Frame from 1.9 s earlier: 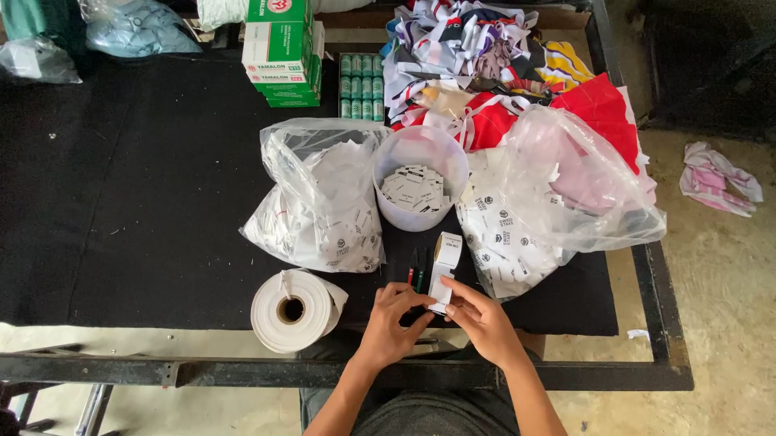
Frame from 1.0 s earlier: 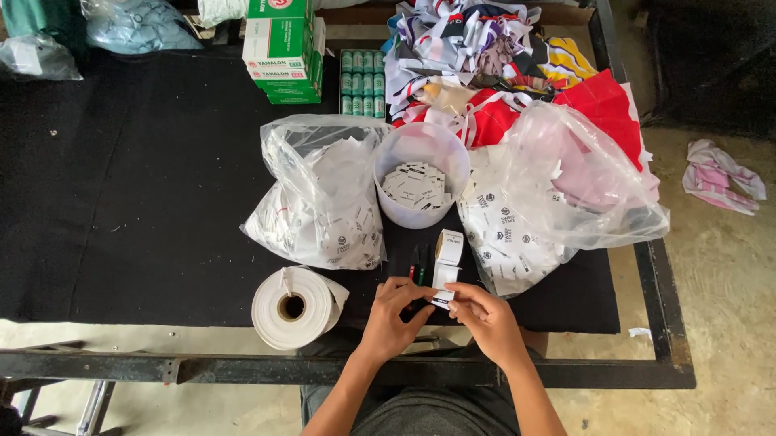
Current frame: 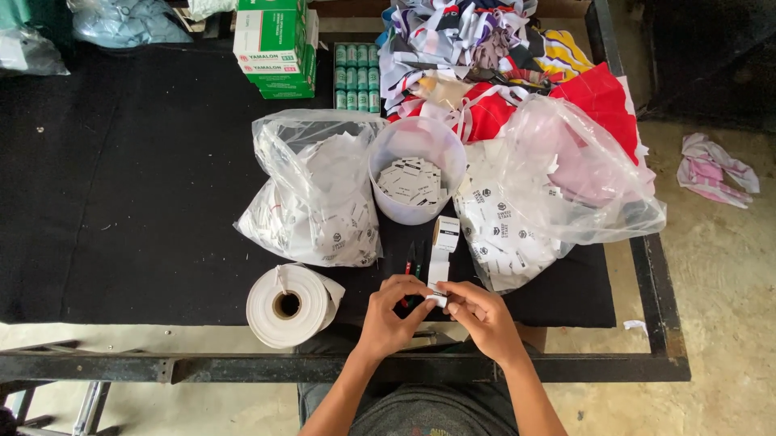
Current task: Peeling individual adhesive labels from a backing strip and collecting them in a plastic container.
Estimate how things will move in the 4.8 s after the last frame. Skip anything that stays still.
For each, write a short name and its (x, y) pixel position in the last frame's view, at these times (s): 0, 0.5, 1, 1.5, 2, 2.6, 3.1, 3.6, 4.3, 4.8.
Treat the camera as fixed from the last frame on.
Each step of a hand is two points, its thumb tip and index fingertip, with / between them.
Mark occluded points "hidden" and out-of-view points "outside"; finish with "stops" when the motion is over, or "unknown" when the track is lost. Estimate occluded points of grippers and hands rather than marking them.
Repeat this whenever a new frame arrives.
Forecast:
right hand: (448, 305)/(435, 284) (445, 302)/(440, 288) (446, 300)/(439, 288) (444, 301)/(438, 289) (444, 302)/(438, 290) (443, 302)/(438, 290) (442, 302)/(437, 293) (445, 301)/(439, 292) (444, 301)/(438, 297) (442, 307)/(440, 306)

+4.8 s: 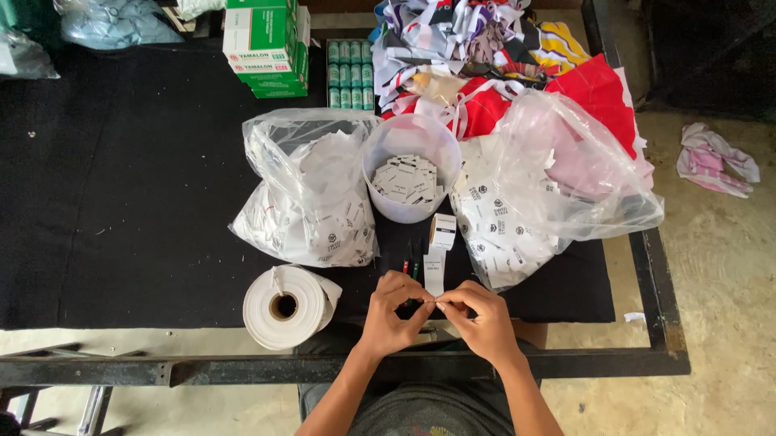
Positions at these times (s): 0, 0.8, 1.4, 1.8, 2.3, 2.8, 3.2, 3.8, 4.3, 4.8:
right hand: (440, 305)/(437, 305) (440, 305)/(436, 303) (438, 306)/(437, 303) (440, 305)/(438, 305) (438, 306)/(435, 307) (439, 305)/(438, 305) (438, 305)/(436, 303) (440, 305)/(439, 306) (451, 293)/(455, 315) (448, 296)/(445, 299)

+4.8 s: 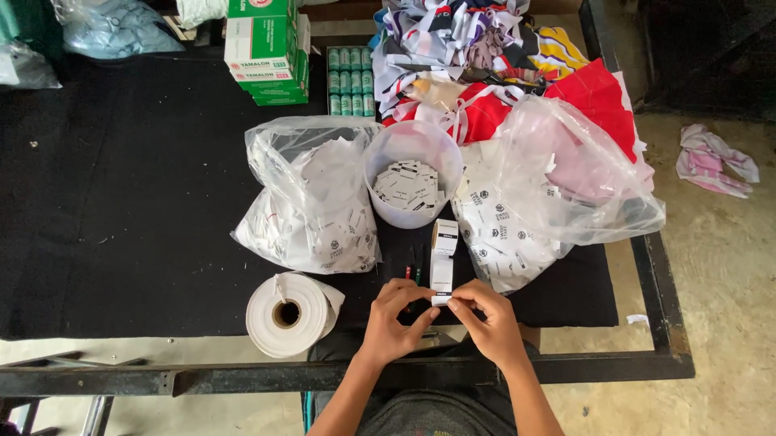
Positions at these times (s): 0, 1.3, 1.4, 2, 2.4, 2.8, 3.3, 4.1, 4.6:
small roll of white printed label strip: (441, 264) (448, 240) (447, 238) (448, 238) (442, 260) stops
red and green thread snips: (413, 268) hidden hidden (426, 265) (473, 278) (458, 299) stops
left hand: (437, 310)/(435, 296) (458, 343)/(453, 337) (459, 344)/(454, 338) (458, 338)/(455, 338) (434, 291)/(427, 286) (426, 289)/(428, 286) (432, 295)/(434, 297) (434, 295)/(437, 290) (430, 295)/(433, 285)
right hand: (451, 302)/(448, 306) (399, 283)/(404, 292) (393, 282)/(415, 293) (424, 270)/(432, 275) (483, 285)/(476, 263) (449, 308)/(446, 286) (451, 305)/(444, 295) (446, 309)/(439, 297) (442, 301)/(437, 298)

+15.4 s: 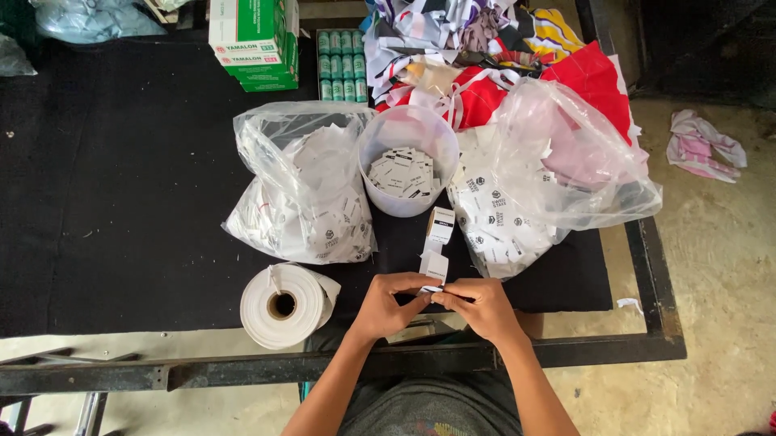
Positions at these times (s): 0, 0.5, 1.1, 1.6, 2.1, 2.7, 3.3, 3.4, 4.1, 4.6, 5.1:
red and green thread snips: (451, 294) (451, 294) (452, 298) (467, 290) (470, 284) (451, 306) (453, 303) (454, 298) (444, 297) stops
small stack of cut white labels: hidden hidden hidden (419, 250) (426, 267) (429, 306) (416, 303) (415, 300) (403, 290) stops
left hand: (431, 292)/(446, 278) (431, 291)/(446, 279) (427, 292)/(442, 270) (425, 293)/(431, 253) (440, 328)/(438, 274) (421, 311)/(419, 278) (423, 309)/(424, 297) (425, 311)/(424, 296) (419, 290)/(423, 289) (420, 287)/(428, 286) (423, 291)/(427, 294)
right hand: (433, 291)/(430, 294) (434, 290)/(431, 298) (431, 301)/(432, 293) (446, 287)/(444, 279) (447, 284)/(446, 292) (434, 314)/(437, 323) (432, 300)/(425, 306) (432, 299)/(427, 303) (437, 303)/(425, 290) stops

